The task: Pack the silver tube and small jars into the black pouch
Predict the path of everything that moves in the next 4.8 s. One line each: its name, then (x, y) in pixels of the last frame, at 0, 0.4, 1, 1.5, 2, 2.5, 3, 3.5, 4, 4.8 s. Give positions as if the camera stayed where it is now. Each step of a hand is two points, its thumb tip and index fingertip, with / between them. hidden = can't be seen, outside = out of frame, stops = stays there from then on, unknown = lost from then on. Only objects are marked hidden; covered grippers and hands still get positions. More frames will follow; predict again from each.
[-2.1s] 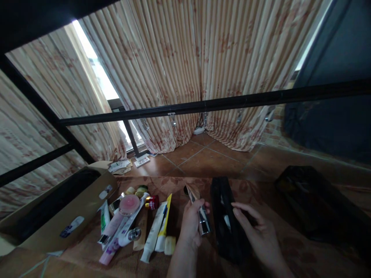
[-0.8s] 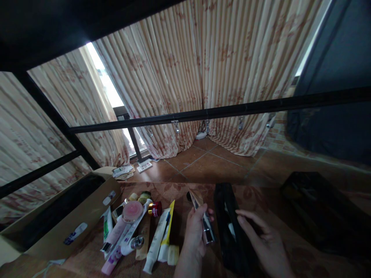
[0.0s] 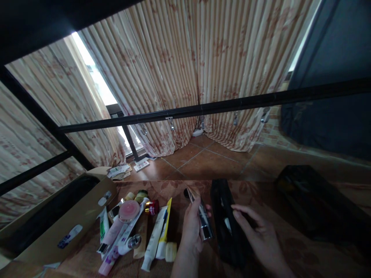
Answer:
silver tube: (201, 212) (199, 213) (203, 214) (204, 215) (198, 204) (204, 211) (208, 212) (206, 216) (204, 211) (204, 212)
left hand: (201, 196)/(202, 203) (191, 195)/(202, 200) (197, 194)/(204, 202) (203, 196)/(204, 206) (209, 203)/(201, 203) (213, 203)/(204, 195) (206, 201)/(205, 197) (200, 199)/(199, 199) (202, 198)/(203, 198) (203, 197)/(204, 201)

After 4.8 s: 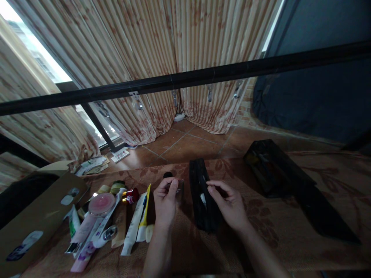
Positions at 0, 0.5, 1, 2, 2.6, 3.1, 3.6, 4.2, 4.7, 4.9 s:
silver tube: (180, 193) (180, 195) (180, 194) (181, 197) (183, 201) (182, 200) (181, 203) stops
left hand: (178, 180)/(180, 182) (180, 181)/(179, 182) (179, 182)/(179, 183) (182, 181)/(187, 180) (188, 183)/(190, 190) (188, 184)/(187, 188) (187, 185)/(186, 187) (186, 185)/(186, 190) (187, 183)/(187, 186) (187, 183)/(187, 186)

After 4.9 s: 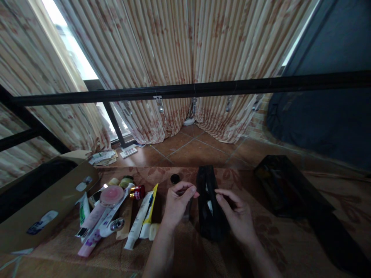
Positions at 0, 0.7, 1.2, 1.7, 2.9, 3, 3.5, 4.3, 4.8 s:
silver tube: (188, 206) (188, 205) (188, 204) (188, 205) (189, 206) (189, 206) (189, 205) (190, 193) (188, 196)
left hand: (196, 187)/(195, 190) (196, 186)/(195, 189) (196, 186)/(195, 189) (196, 185)/(196, 191) (194, 186)/(195, 194) (194, 186)/(196, 194) (195, 186)/(187, 194) (185, 181)/(194, 183) (182, 182)/(193, 185)

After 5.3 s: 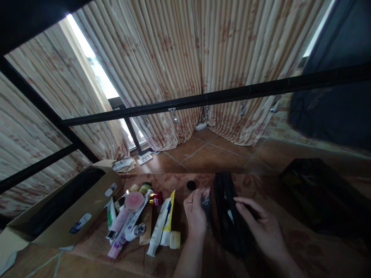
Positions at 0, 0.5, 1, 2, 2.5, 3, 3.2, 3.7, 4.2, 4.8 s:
silver tube: (206, 202) (208, 207) (210, 208) (210, 203) (208, 197) (204, 198) (202, 199) (204, 196) stops
left hand: (199, 190)/(210, 192) (200, 190)/(210, 190) (217, 194)/(214, 195) (213, 193)/(213, 193) (218, 207)/(218, 206) unknown

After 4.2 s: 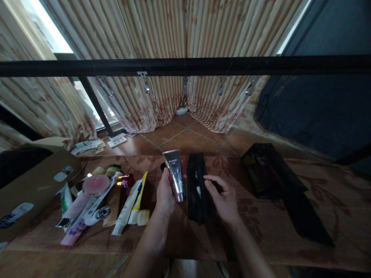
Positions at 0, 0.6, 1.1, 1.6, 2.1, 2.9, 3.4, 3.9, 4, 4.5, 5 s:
left hand: (168, 167)/(178, 171) (171, 167)/(180, 170) (175, 167)/(181, 173) (186, 173)/(182, 176) (185, 173)/(181, 178) (186, 173)/(181, 176) (187, 173)/(181, 176) (187, 173)/(182, 176) (187, 173)/(182, 176) (180, 169)/(181, 176) (176, 168)/(181, 176)

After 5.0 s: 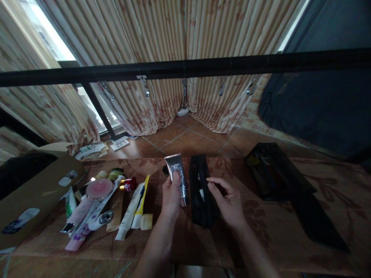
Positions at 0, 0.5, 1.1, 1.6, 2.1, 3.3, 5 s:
silver tube: (178, 178) (175, 180) (175, 180) (178, 181) (178, 182) (178, 182) (181, 188)
left hand: (178, 171)/(183, 179) (171, 170)/(182, 180) (167, 171)/(182, 178) (169, 169)/(185, 181) (170, 169)/(186, 180) (190, 181)/(185, 177) unknown

